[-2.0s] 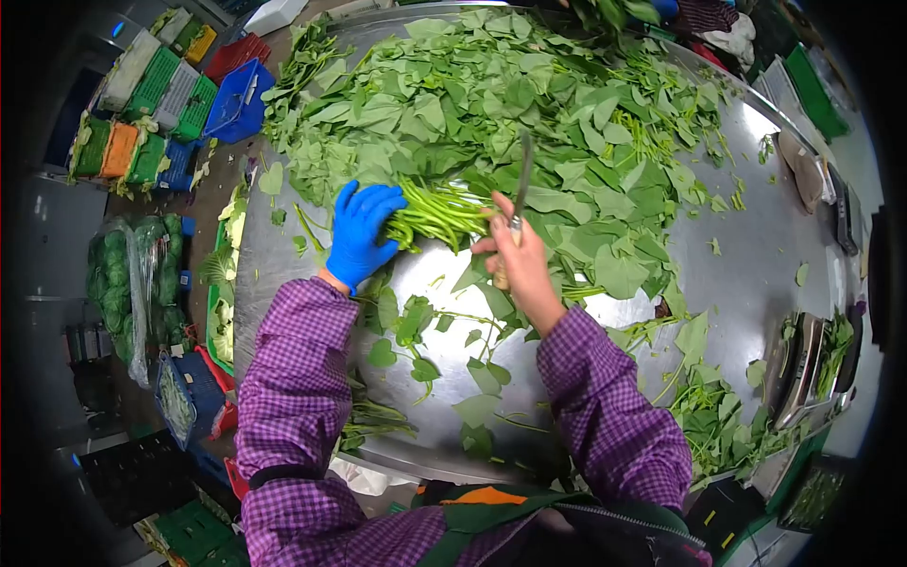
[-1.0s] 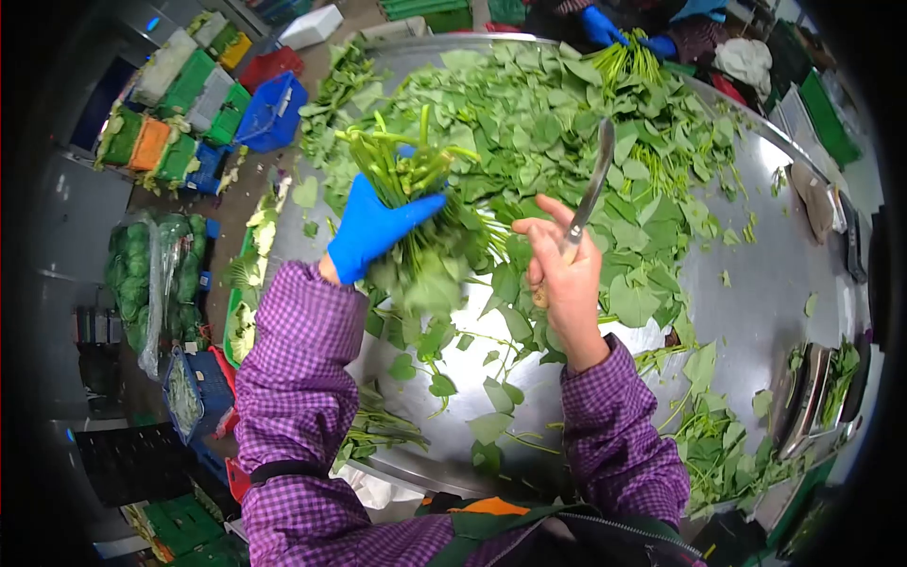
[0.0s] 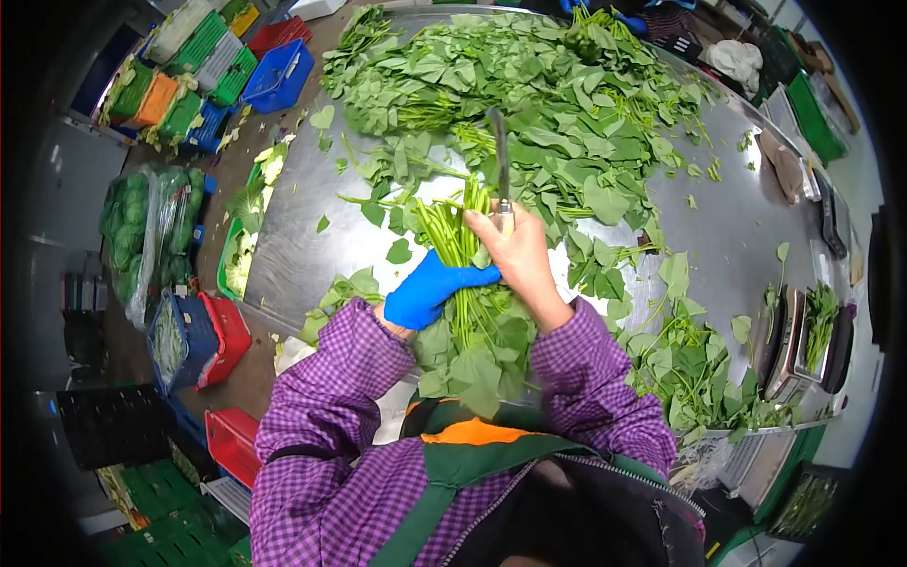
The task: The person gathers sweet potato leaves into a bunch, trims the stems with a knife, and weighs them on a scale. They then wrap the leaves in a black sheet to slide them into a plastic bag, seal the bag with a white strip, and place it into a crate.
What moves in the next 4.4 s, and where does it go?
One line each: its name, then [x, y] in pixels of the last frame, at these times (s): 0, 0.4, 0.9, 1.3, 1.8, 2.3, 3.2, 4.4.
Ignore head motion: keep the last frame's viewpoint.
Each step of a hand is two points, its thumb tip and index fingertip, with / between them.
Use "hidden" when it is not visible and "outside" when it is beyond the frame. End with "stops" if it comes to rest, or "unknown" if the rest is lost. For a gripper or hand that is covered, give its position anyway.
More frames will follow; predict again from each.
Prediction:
curved knife with wooden handle: [505, 198] [446, 272] [433, 255] [484, 308] [536, 336] [551, 362] stops
bunch of sweet potato leaves: [468, 291] [398, 297] [395, 303] [345, 323] [395, 339] [475, 336] [482, 328] [625, 310]
left hand: [488, 285]/[492, 237] [420, 285]/[417, 266] [405, 293]/[403, 279] [354, 298]/[360, 269] [403, 316]/[417, 281] [469, 373]/[477, 346] [475, 356]/[477, 329] [591, 271]/[648, 279]
right hand: [474, 223]/[486, 223] [446, 276]/[456, 269] [446, 276]/[457, 268] [473, 314]/[477, 307] [537, 343]/[542, 323] [482, 354]/[474, 343] [494, 350]/[487, 333] [604, 341]/[584, 329]

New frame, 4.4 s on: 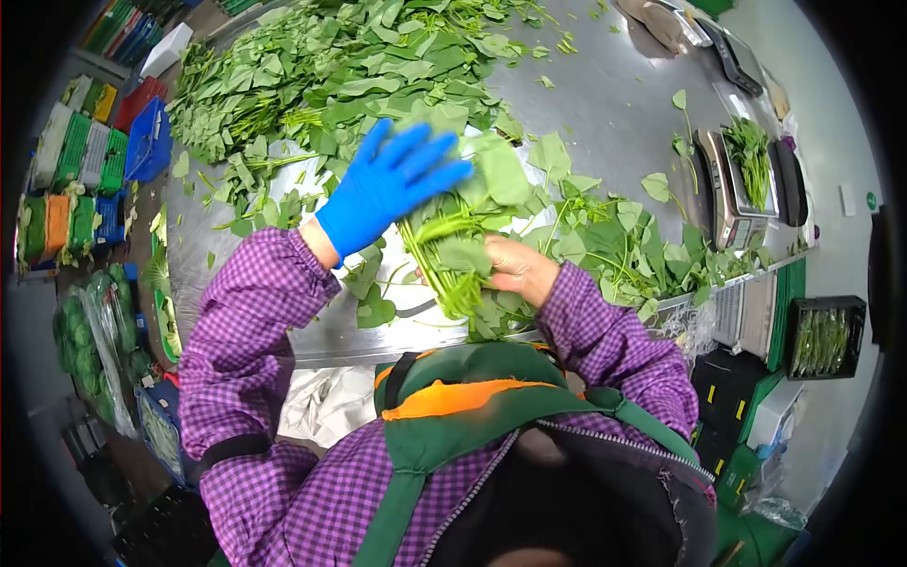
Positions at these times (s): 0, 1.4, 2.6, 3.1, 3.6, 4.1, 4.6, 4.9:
bunch of sweet potato leaves: [453, 213] [637, 135] [634, 127] [626, 117] [600, 124] stops
left hand: [400, 191]/[457, 170] [609, 146]/[599, 140] [606, 151]/[604, 150] [621, 155]/[614, 144] [606, 164]/[599, 152] [616, 171]/[605, 154] [603, 168]/[596, 159] [617, 162]/[607, 158]
right hand: [454, 254]/[434, 250] [688, 153]/[698, 138] [664, 160]/[664, 157] [637, 163]/[632, 166] [683, 190]/[677, 190] [637, 156]/[633, 155] [621, 166]/[618, 168] [679, 191]/[671, 191]

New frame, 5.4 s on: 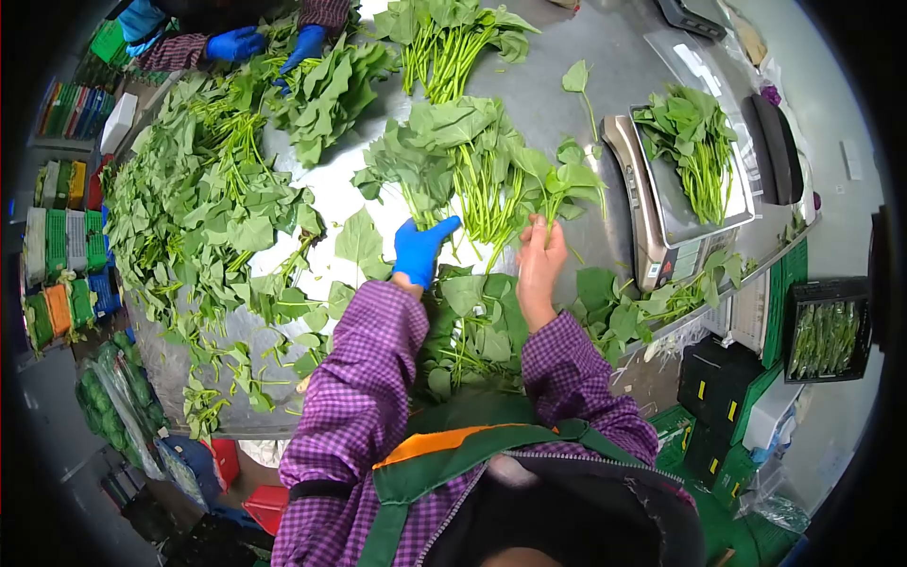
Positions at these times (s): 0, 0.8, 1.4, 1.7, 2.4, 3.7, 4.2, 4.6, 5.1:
bunch of sweet potato leaves: [415, 177] [424, 173] [429, 162] [434, 173] [426, 170] [377, 183] [390, 186] [311, 206] [374, 235]
left hand: [451, 222]/[441, 214] [433, 201]/[444, 202] [447, 215]/[447, 207] [441, 207]/[449, 203] [450, 210]/[454, 203] [404, 230]/[412, 222] [415, 233]/[420, 220] [354, 245]/[350, 234] [409, 277]/[413, 263]
right hand: [533, 220]/[526, 216] [504, 205]/[500, 208] [513, 243]/[502, 235] [551, 245]/[540, 243] [479, 222]/[474, 224] [533, 219]/[526, 213] [509, 209]/[518, 209] [553, 212]/[552, 206] [430, 258]/[428, 255]

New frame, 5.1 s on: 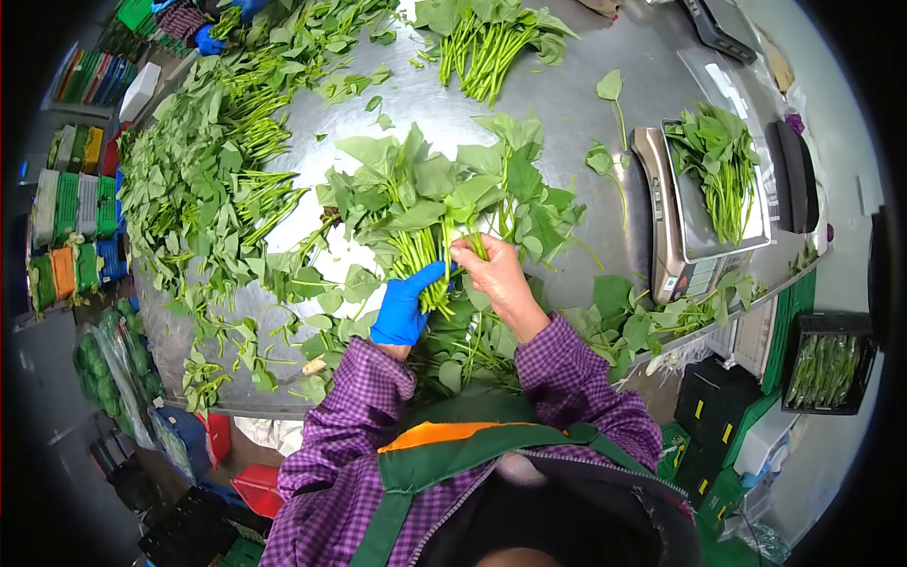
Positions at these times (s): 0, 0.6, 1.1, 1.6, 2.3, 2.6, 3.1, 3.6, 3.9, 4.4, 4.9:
bunch of sweet potato leaves: [404, 220] [390, 236] [330, 233] [336, 250] [271, 265] [303, 263] [303, 264] [332, 258] [257, 270] [303, 246] [394, 258]
left hand: [435, 266]/[439, 253] [403, 282]/[409, 270] [363, 271]/[367, 250] [367, 279]/[369, 264] [317, 316]/[311, 277] [344, 329]/[343, 291] [336, 296]/[343, 270] [356, 304]/[368, 289] [295, 298]/[300, 281] [348, 289]/[351, 273] [403, 295]/[417, 290]
right hand: [458, 249]/[456, 246] [434, 288]/[437, 277] [450, 261]/[453, 258] [387, 259]/[386, 267] [408, 256]/[396, 247] [371, 231]/[374, 218] [400, 247]/[397, 251] [401, 290]/[384, 283] [437, 336]/[427, 332] [428, 213]/[433, 206] [389, 263]/[379, 256]

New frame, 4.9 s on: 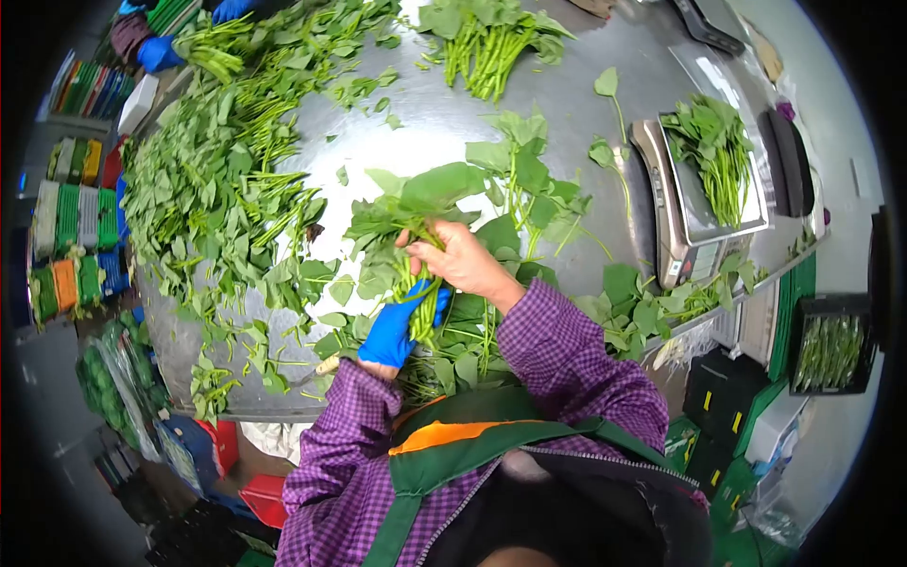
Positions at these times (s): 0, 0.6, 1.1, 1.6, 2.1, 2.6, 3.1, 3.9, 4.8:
bunch of sweet potato leaves: [411, 248] [293, 233] [363, 207] [410, 186] [386, 193] [385, 209] [304, 205] [355, 201] [402, 192]
left hand: [419, 286]/[433, 281] [334, 263]/[336, 242] [409, 266]/[409, 245] [451, 230]/[457, 216] [427, 237]/[433, 224] [413, 256]/[417, 242] [339, 242]/[339, 221] [395, 243]/[395, 228] [446, 256]/[444, 229]
right hand: [409, 249]/[398, 244] [449, 326]/[443, 328] [526, 194]/[534, 197] [466, 226]/[468, 215] [454, 236]/[456, 232] [432, 259]/[435, 259] [504, 249]/[516, 252] [514, 213]/[521, 210] [443, 216]/[448, 215]

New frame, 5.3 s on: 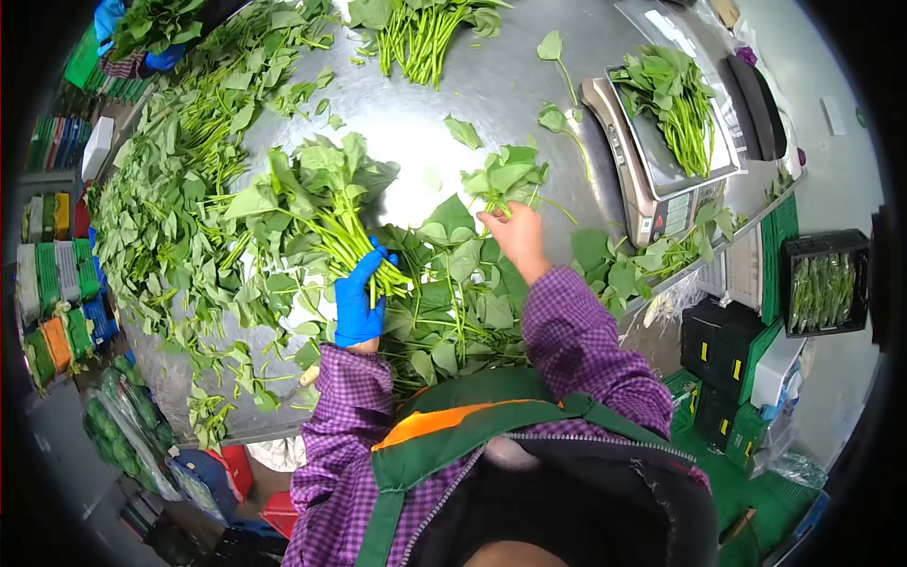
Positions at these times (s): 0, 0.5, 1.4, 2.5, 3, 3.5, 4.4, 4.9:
bunch of sweet potato leaves: [329, 215] [334, 213] [350, 222] [347, 248] [476, 278] [639, 330] [781, 207] [782, 104]
smaller bunch of sweet potato leaves: hidden hidden hidden hidden hidden hidden [714, 210] [723, 79]
left hand: [373, 259]/[372, 244] [386, 257]/[384, 241] [406, 292]/[394, 253] [397, 292]/[390, 273] [523, 353]/[518, 326] [632, 381]/[625, 356] [727, 254]/[722, 239] [744, 131]/[735, 117]
right hand: [486, 213]/[500, 216] [456, 209]/[454, 204] [399, 245]/[402, 243] [493, 279]/[466, 263] [535, 317]/[536, 295] [634, 378]/[641, 343] [761, 245]/[766, 223] [772, 133]/[774, 114]

